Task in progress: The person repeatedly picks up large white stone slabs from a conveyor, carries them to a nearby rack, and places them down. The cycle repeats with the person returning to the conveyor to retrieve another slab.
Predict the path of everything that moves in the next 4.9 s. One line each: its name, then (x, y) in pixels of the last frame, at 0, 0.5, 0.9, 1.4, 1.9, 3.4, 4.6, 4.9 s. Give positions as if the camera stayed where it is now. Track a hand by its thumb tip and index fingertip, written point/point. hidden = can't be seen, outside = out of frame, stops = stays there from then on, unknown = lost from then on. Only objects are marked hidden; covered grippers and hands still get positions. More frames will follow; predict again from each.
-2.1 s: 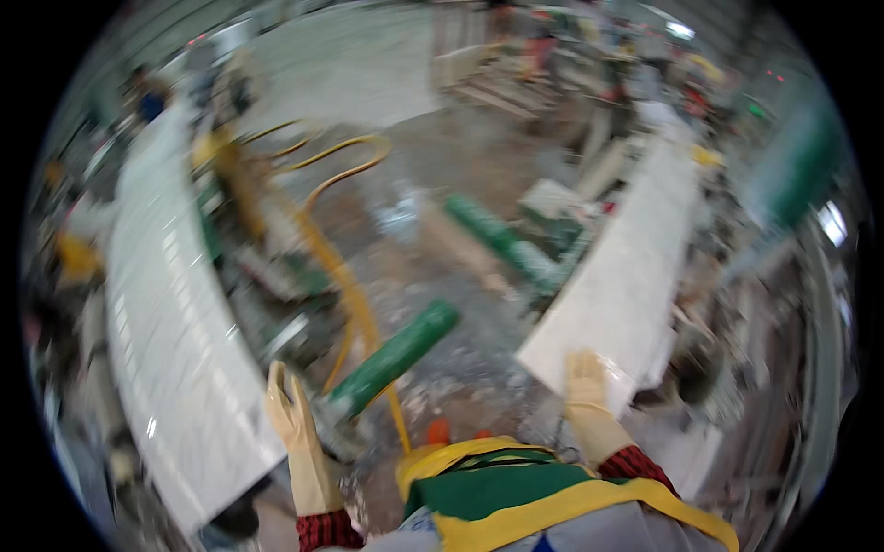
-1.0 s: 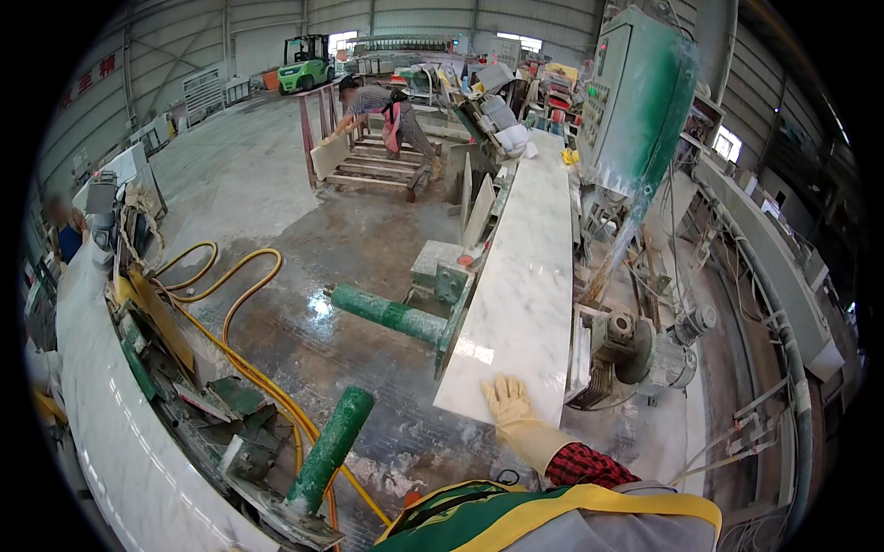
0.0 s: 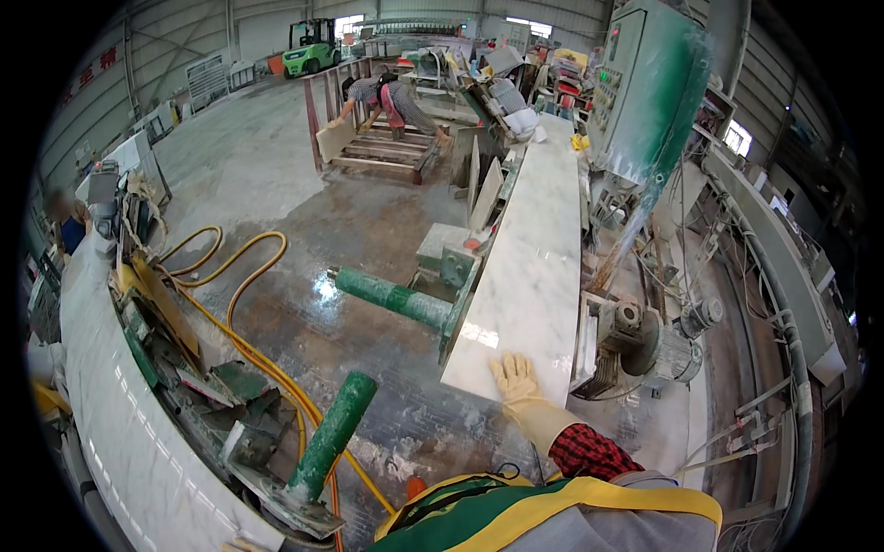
white marble slab: (193, 513) (194, 523) (198, 542) (203, 546) (199, 536) outside outside outside
left hand: (243, 544)/(228, 544) (244, 551)/(229, 548) outside outside outside outside outside outside
right hand: (506, 395)/(496, 360) (509, 391)/(499, 354) (511, 391)/(500, 350) (512, 382)/(502, 345) (486, 391)/(489, 359) (581, 411)/(577, 397) (285, 536)/(265, 506) (249, 514)/(228, 489)

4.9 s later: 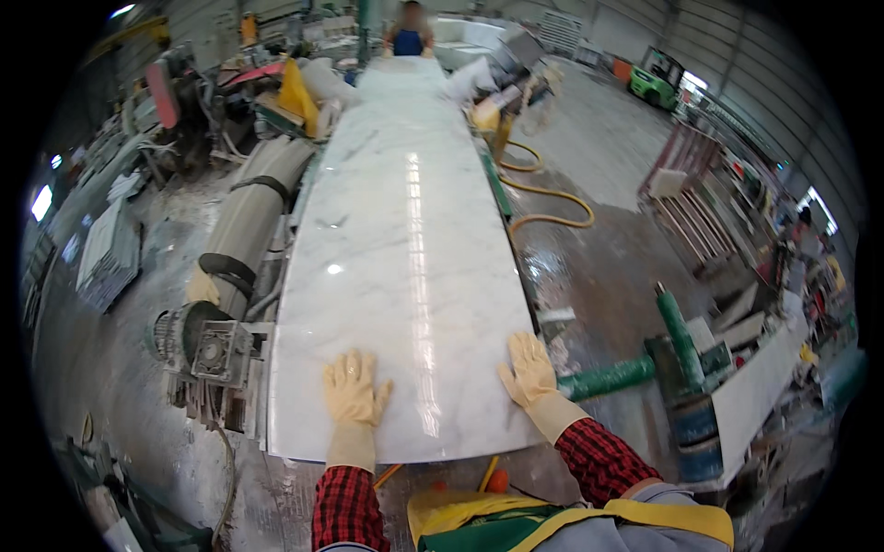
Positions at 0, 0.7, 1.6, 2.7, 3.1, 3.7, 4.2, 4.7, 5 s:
white marble slab: (407, 366) (425, 352) (419, 375) (419, 377) (404, 398) (407, 398) (402, 413) (409, 406) (418, 404)
right hand: (502, 369)/(515, 339) (499, 351)/(512, 324) (528, 425)/(544, 395) (537, 368)/(541, 332) (542, 439)/(548, 405) (515, 444)/(504, 445) (526, 445)/(505, 451) (525, 448)/(505, 454) (521, 451)/(506, 463)

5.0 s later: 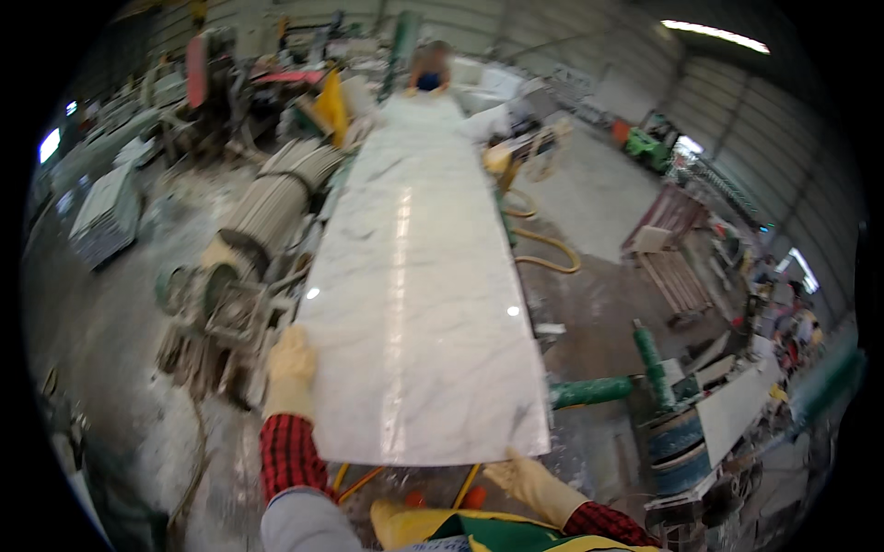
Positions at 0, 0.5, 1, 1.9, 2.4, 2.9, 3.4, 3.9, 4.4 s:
white marble slab: (421, 393) (418, 398) (417, 401) (448, 400) (445, 411) (442, 422) (437, 418) (430, 420) (438, 421)
left hand: (312, 350)/(300, 329) (295, 420)/(281, 397) (338, 394)/(327, 365) unknown
right hand: (511, 448)/(494, 461) (502, 455)/(488, 461) (492, 463)/(479, 465) (492, 460)/(487, 476) (492, 466)/(476, 471) (500, 462)/(478, 478) (505, 467)/(480, 480) (487, 470)/(466, 484) (469, 490)/(469, 471)

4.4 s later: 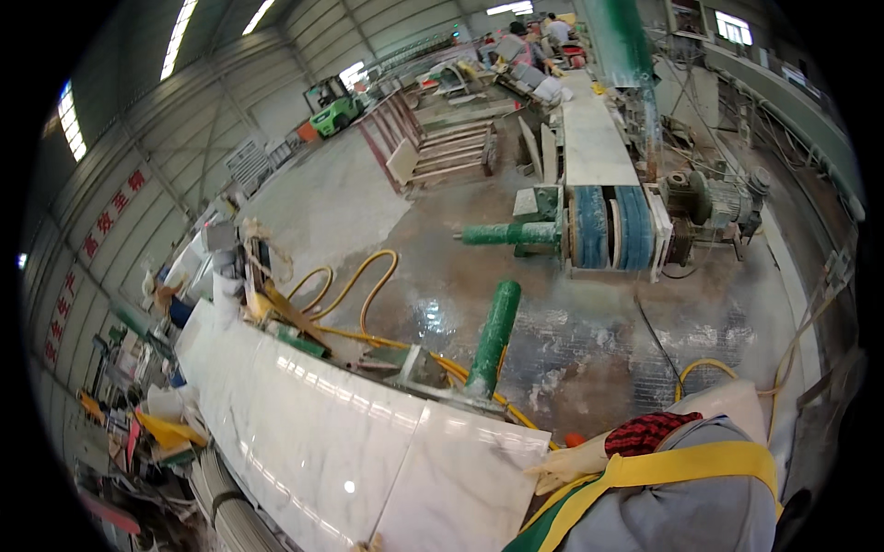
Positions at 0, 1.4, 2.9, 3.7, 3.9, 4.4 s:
white marble slab: (463, 490) (579, 224) (612, 237) stops
left hand: (369, 528)/(360, 540) (522, 251)/(524, 273) (564, 250)/(558, 267) (568, 242)/(564, 260) (572, 243)/(570, 261) (568, 285)/(579, 295)
right hand: (541, 487)/(523, 478) (606, 162)/(607, 164) (652, 274)/(651, 283) stops

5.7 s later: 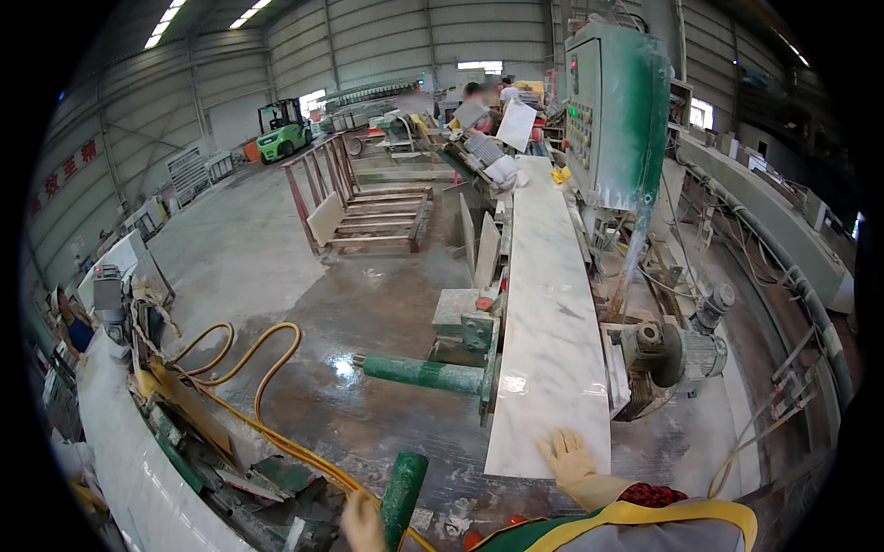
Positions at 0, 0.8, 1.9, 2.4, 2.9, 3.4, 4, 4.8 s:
white marble slab: (550, 379) (551, 380) (551, 368) stops
white marble slab: (173, 524) (173, 524) (173, 524) (173, 524) (173, 524) outside outside outside
left hand: (376, 500)/(367, 495) outside outside outside outside outside outside outside
right hand: (558, 465)/(543, 441) (554, 463)/(541, 433) (557, 447)/(543, 423) (557, 442)/(543, 418) (556, 441)/(544, 412) (544, 447)/(542, 413) (528, 432)/(521, 413) (611, 426)/(608, 407)

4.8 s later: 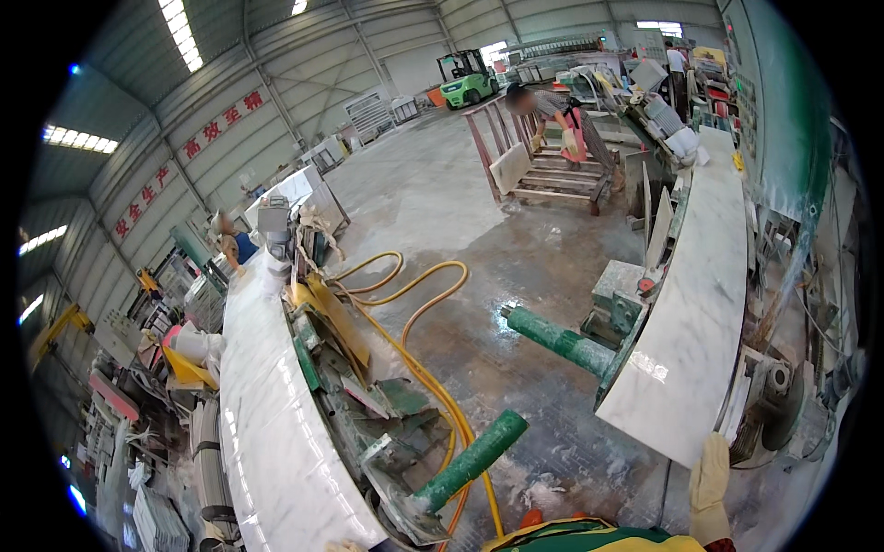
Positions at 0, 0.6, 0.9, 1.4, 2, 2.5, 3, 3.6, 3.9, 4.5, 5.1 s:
white marble slab: (304, 490) outside (193, 548) (274, 522) (242, 507) (233, 521) (228, 534) (219, 536) (230, 538) (207, 530) (208, 508)
left hand: (358, 543)/(348, 546) outside/(341, 544) outside (294, 542)/(276, 532) (296, 547)/(278, 537) (295, 547)/(278, 538) (295, 544)/(281, 536) (297, 547)/(283, 539) outside outside/(245, 544) (204, 489)/(212, 489)
right hand: (700, 466)/(708, 444) (557, 496)/(551, 480) (446, 534)/(437, 519) (372, 526)/(363, 500) (344, 493)/(340, 468) (367, 526)/(359, 502) outside/(384, 541) (384, 548)/(366, 534) (383, 549)/(368, 533) (332, 520)/(325, 512) (274, 470)/(271, 454)

